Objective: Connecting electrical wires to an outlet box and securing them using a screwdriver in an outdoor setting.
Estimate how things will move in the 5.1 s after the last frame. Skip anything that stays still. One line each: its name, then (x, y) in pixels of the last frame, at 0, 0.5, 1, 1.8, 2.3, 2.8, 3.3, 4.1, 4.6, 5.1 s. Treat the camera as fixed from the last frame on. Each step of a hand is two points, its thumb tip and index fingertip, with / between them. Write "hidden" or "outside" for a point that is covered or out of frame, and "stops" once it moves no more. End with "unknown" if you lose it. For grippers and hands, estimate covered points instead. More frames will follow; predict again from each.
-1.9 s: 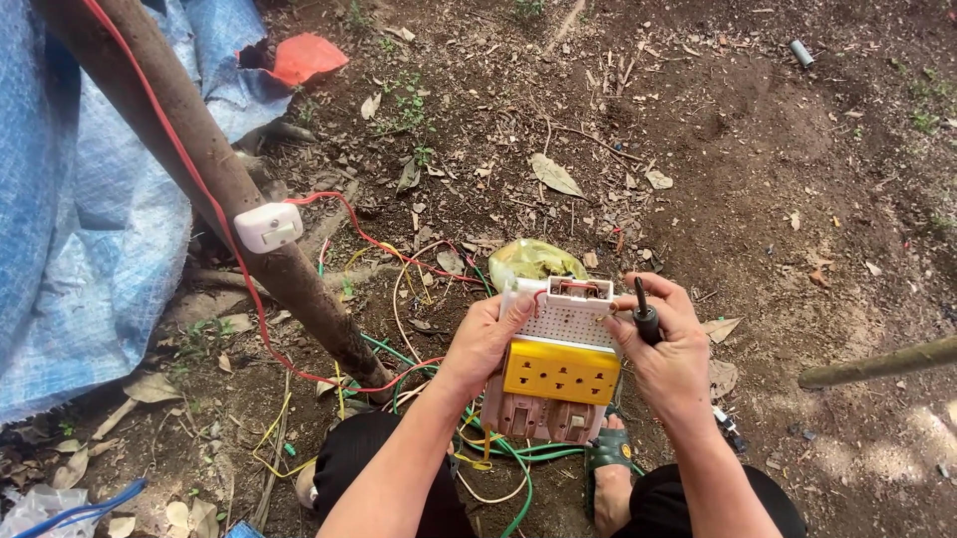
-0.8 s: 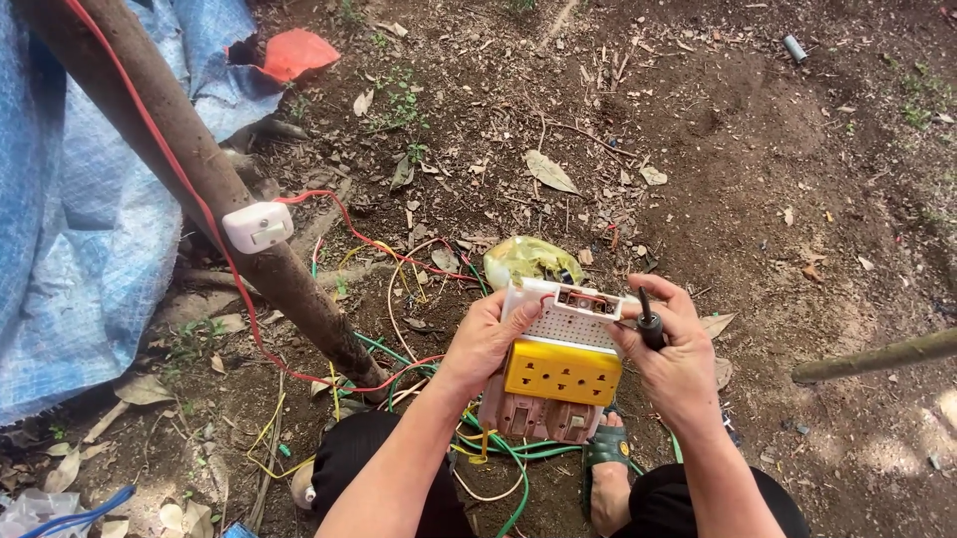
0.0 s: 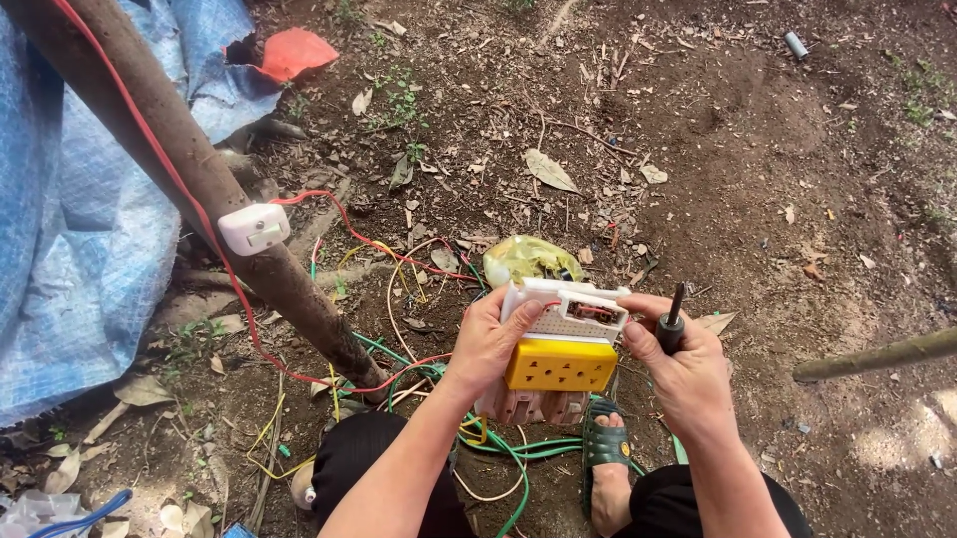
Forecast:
white switchboard with yellow outlet: (556, 359) (559, 359) (561, 362) (564, 370) (561, 363) (571, 376) (579, 380) (571, 375) (572, 374) (565, 361)
black-handled screwdriver: (670, 324) (682, 321) (669, 316) (669, 317) (656, 309) (656, 320) (662, 323) (655, 320) (658, 316) (664, 333)
small white fuse holder: (594, 311) (584, 303) (572, 294) (574, 303) (557, 286) (574, 301) (573, 312) (571, 314) (572, 313) (578, 308)
left hand: (543, 300)/(546, 295) (530, 300)/(544, 299) (526, 289)/(542, 300) (531, 292)/(546, 308) (521, 285)/(542, 298) (538, 297)/(557, 313) (544, 298)/(563, 331) (538, 297)/(557, 324) (537, 295)/(556, 320) (531, 298)/(547, 311)
right hand: (628, 322)/(622, 301) (640, 320)/(632, 295) (631, 316)/(634, 277) (635, 307)/(630, 277) (636, 311)/(639, 280) (620, 319)/(627, 304) (615, 329)/(631, 312) (619, 322)/(626, 310) (604, 323)/(626, 298) (622, 324)/(618, 302)

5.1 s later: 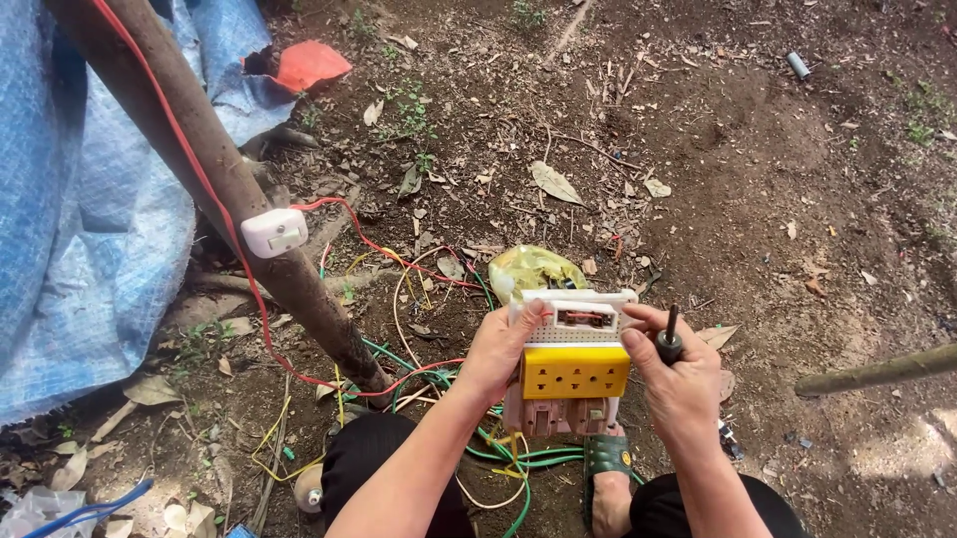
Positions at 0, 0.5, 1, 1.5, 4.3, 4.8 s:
white switchboard with yellow outlet: (571, 368) (568, 366) (570, 366) (573, 370) (538, 326) (548, 350)
black-handled screwdriver: (668, 342) (647, 338) (657, 339) (652, 346) hidden (636, 355)
small white fuse holder: (585, 317) (585, 324) (579, 320) (595, 329) (527, 283) (548, 317)
left hand: (539, 305)/(554, 319) (543, 307)/(554, 322) (535, 300)/(551, 318) (546, 308)/(558, 327) (491, 276)/(510, 283) (506, 303)/(527, 302)
right hand: (628, 333)/(624, 312) (612, 334)/(606, 315) (617, 337)/(612, 310) (615, 353)/(616, 322) (800, 369)/(827, 359) (594, 350)/(595, 313)

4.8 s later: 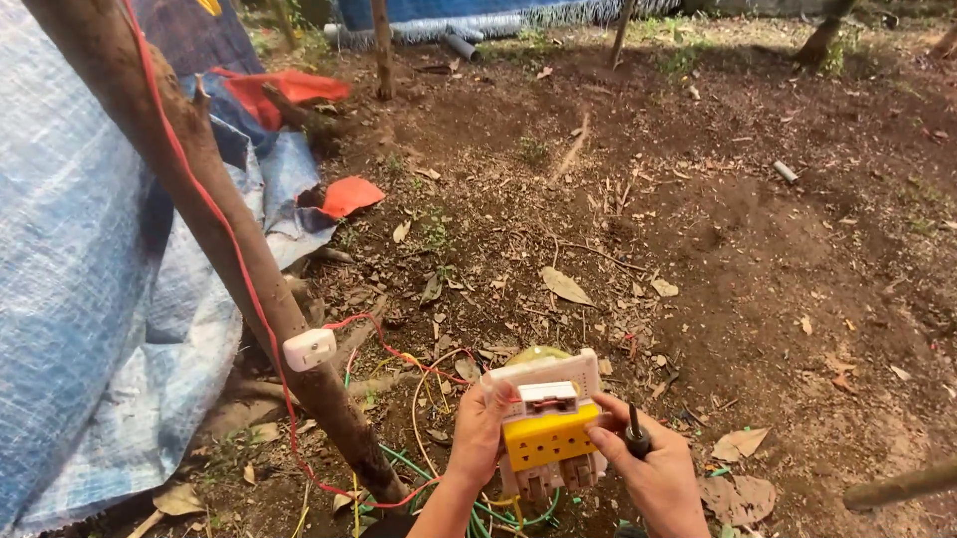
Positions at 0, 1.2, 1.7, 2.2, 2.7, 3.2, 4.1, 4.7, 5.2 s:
white switchboard with yellow outlet: (549, 432) (578, 456) (585, 470) (590, 473) (599, 473) (595, 472) (591, 476) (592, 474) (576, 469)
black-handled screwdriver: (637, 438) (686, 417) (671, 431) (678, 434) (685, 430) (677, 430) (668, 432) (661, 424) (636, 460)
small white fuse holder: (547, 399) (547, 387) (567, 410) (575, 409) (569, 405) (574, 406) (601, 435) (597, 430) (595, 423)
left hand: (504, 384)/(529, 384) (525, 383)/(545, 389) (519, 394)/(558, 388) (532, 405)/(562, 390) (532, 399)/(563, 390) (529, 398)/(564, 396) (547, 422)/(564, 403) (547, 407)/(570, 410) (549, 402)/(566, 409)
right hand: (593, 432)/(595, 395) (651, 410)/(638, 384) (632, 429)/(616, 410) (637, 429)/(619, 412) (645, 426)/(630, 405) (636, 423)/(620, 407) (635, 421)/(623, 437) (629, 411)/(635, 444) (608, 446)/(606, 394)

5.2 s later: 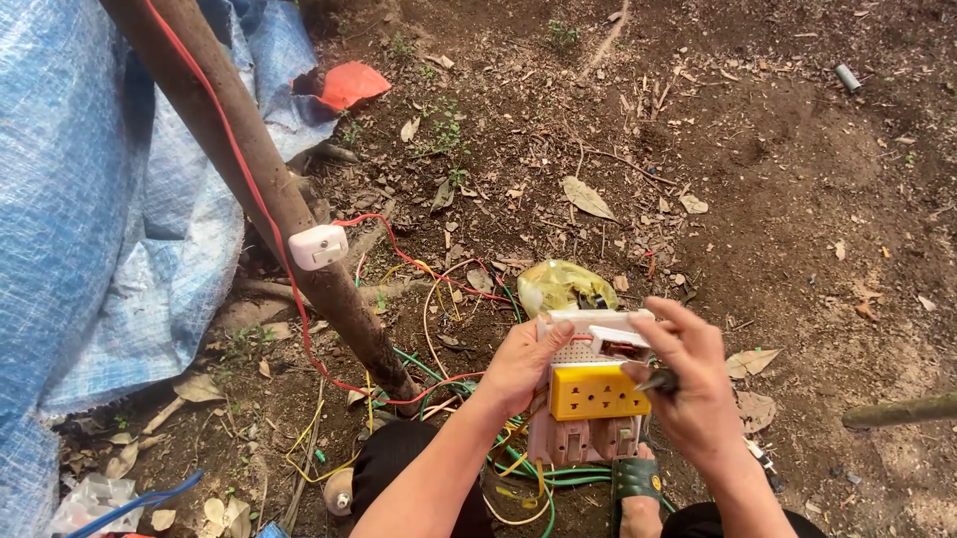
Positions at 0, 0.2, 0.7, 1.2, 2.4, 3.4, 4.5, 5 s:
white switchboard with yellow outlet: (594, 389) (587, 391) (587, 389) (592, 369) (599, 384) (571, 346) stops
black-handled screwdriver: (659, 383) (625, 394) (616, 394) (712, 371) (691, 374) (667, 374) (691, 368) (692, 371)
small white fuse holder: (619, 345) (615, 338) (603, 345) (596, 327) (615, 345) (586, 319) (591, 324) (595, 325)
left hand: (570, 323)/(585, 330) (578, 327)/(595, 331) (584, 338)/(595, 328) (550, 315)/(565, 309) (580, 354)/(591, 323) (553, 330)/(552, 295) (560, 334)/(557, 297) (565, 336)/(560, 303)
right hand: (630, 368)/(635, 317) (620, 365)/(603, 332) (637, 370)/(593, 343) (668, 353)/(672, 310) (644, 363)/(664, 313) (656, 398)/(672, 365) (690, 386)/(729, 379) (686, 384)/(725, 381)

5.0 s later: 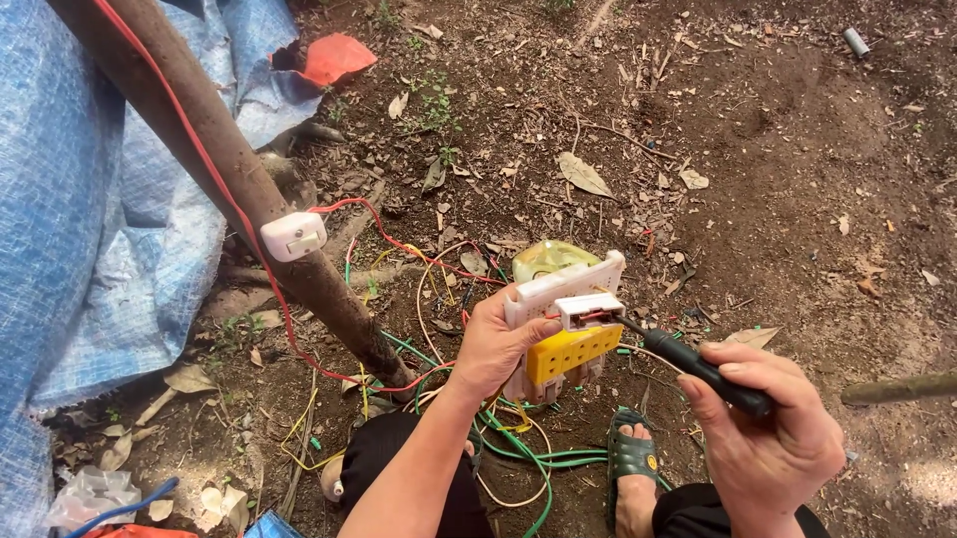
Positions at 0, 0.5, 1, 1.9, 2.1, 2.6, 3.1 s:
black-handled screwdriver: (692, 363) (683, 362) (696, 366) (685, 368) (681, 363) (677, 368) (642, 377)
right hand: (686, 376)/(728, 374) (683, 387)/(709, 371) (691, 396)/(718, 362) (691, 403)/(726, 380) (693, 394)/(712, 373) (707, 405)/(733, 378) (652, 410)/(666, 385)

